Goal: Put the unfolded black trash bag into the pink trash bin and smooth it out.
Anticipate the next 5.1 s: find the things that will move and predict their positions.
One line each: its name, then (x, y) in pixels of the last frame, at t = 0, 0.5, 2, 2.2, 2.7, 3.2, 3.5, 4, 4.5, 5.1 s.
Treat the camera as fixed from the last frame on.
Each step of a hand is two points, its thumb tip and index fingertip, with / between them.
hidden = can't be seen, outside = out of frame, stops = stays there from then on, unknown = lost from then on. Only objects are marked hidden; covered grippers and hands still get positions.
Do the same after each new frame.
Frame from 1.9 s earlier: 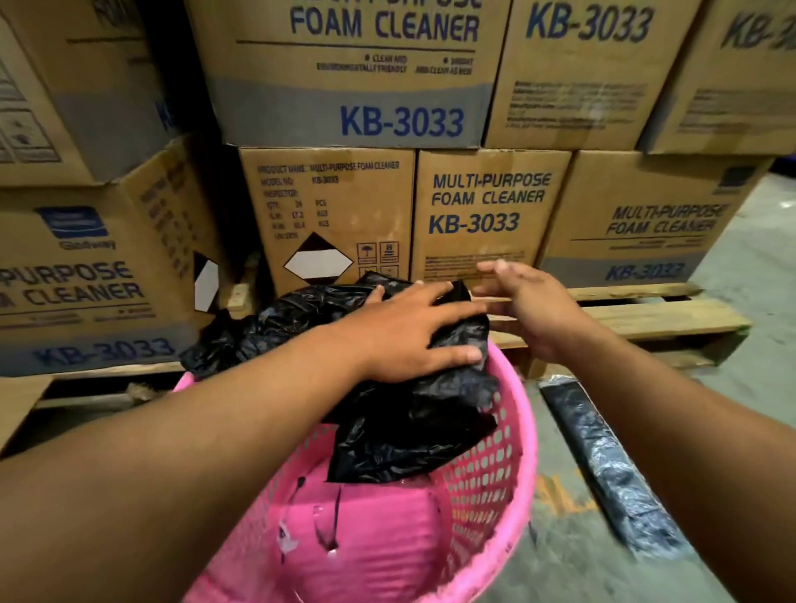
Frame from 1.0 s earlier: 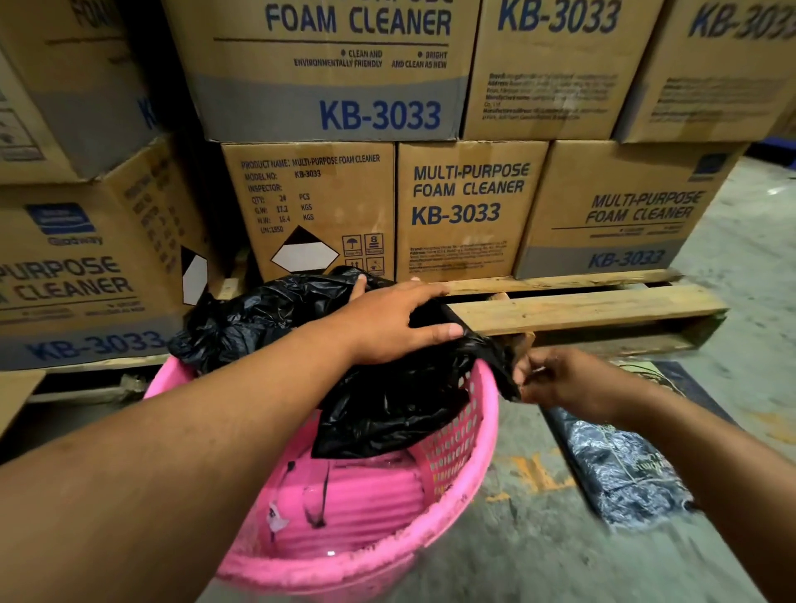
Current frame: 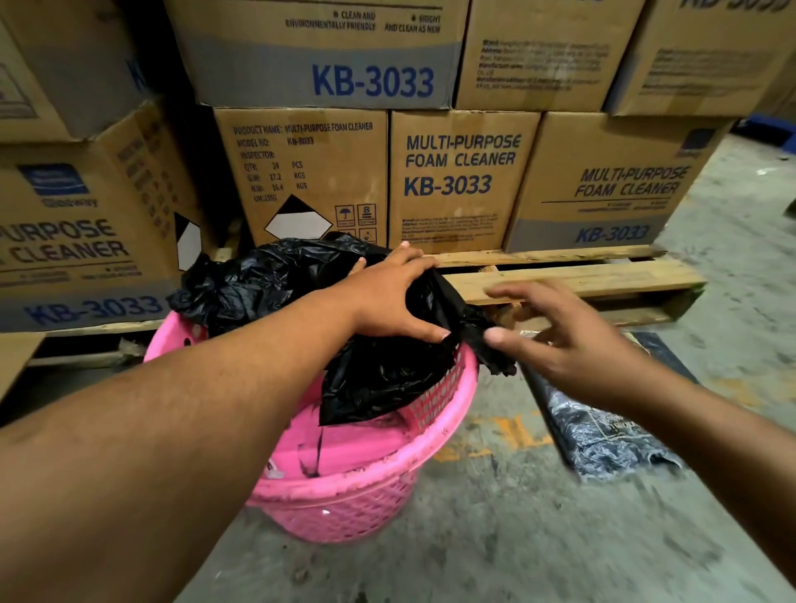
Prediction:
black trash bag: (348, 321) (365, 335) (323, 344) (309, 355) (308, 317) (312, 319) (310, 330) (316, 346) (326, 337) (334, 337)
pink plastic trash bin: (330, 423) (333, 424) (293, 499) (270, 532) (285, 469) (292, 464) (291, 479) (291, 479) (317, 440) (328, 434)
left hand: (445, 337)/(436, 257) (453, 311)/(437, 262) (241, 422)/(245, 372) (236, 453)/(244, 427) (243, 411)/(247, 373) (235, 447)/(250, 385) (232, 448)/(242, 426) (238, 480)/(250, 458) (246, 296)/(225, 267) (163, 337)/(177, 333)
right hand: (490, 334)/(485, 301) (508, 432)/(505, 423) (436, 351)/(448, 322) (436, 438)/(422, 384) (425, 397)/(433, 372) (434, 385)/(425, 373) (438, 402)/(435, 399) (441, 431)/(435, 411) (434, 303)/(438, 277) (450, 312)/(440, 286)

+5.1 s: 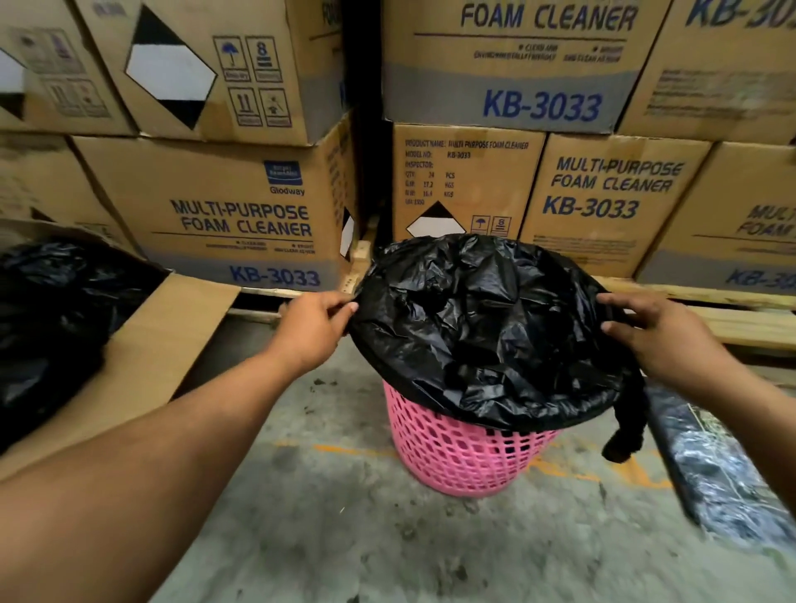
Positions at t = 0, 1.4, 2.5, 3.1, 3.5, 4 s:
black trash bag: (485, 329) (482, 350) (487, 340) (480, 342) (483, 346) (480, 351)
left hand: (351, 304)/(357, 303) (455, 228)/(443, 240) (488, 364)/(459, 321) (460, 388)/(462, 313) (449, 380)/(459, 298) (400, 384)/(423, 334)
right hand: (601, 327)/(591, 301) (561, 232)/(556, 259) (498, 326)/(479, 296) (524, 409)/(511, 404) (524, 368)/(497, 327) (534, 391)/(504, 345)

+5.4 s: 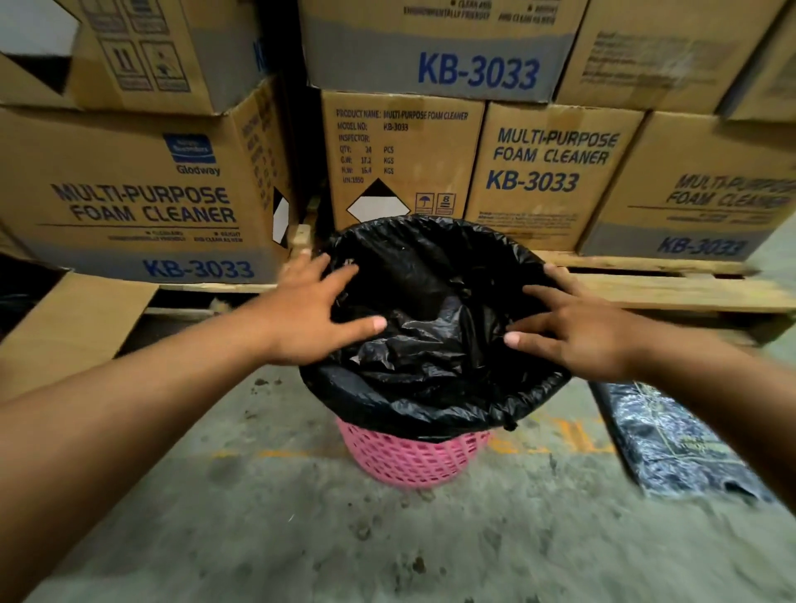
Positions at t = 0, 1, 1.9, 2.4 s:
black trash bag: (433, 326) (428, 342) (422, 324) (419, 321)
left hand: (385, 315)/(356, 258) (385, 365)/(369, 314) (339, 318)/(289, 262) (333, 317)/(280, 269)
right hand: (511, 330)/(497, 318) (519, 343)/(516, 303) (541, 326)/(552, 275) (515, 338)/(531, 284)

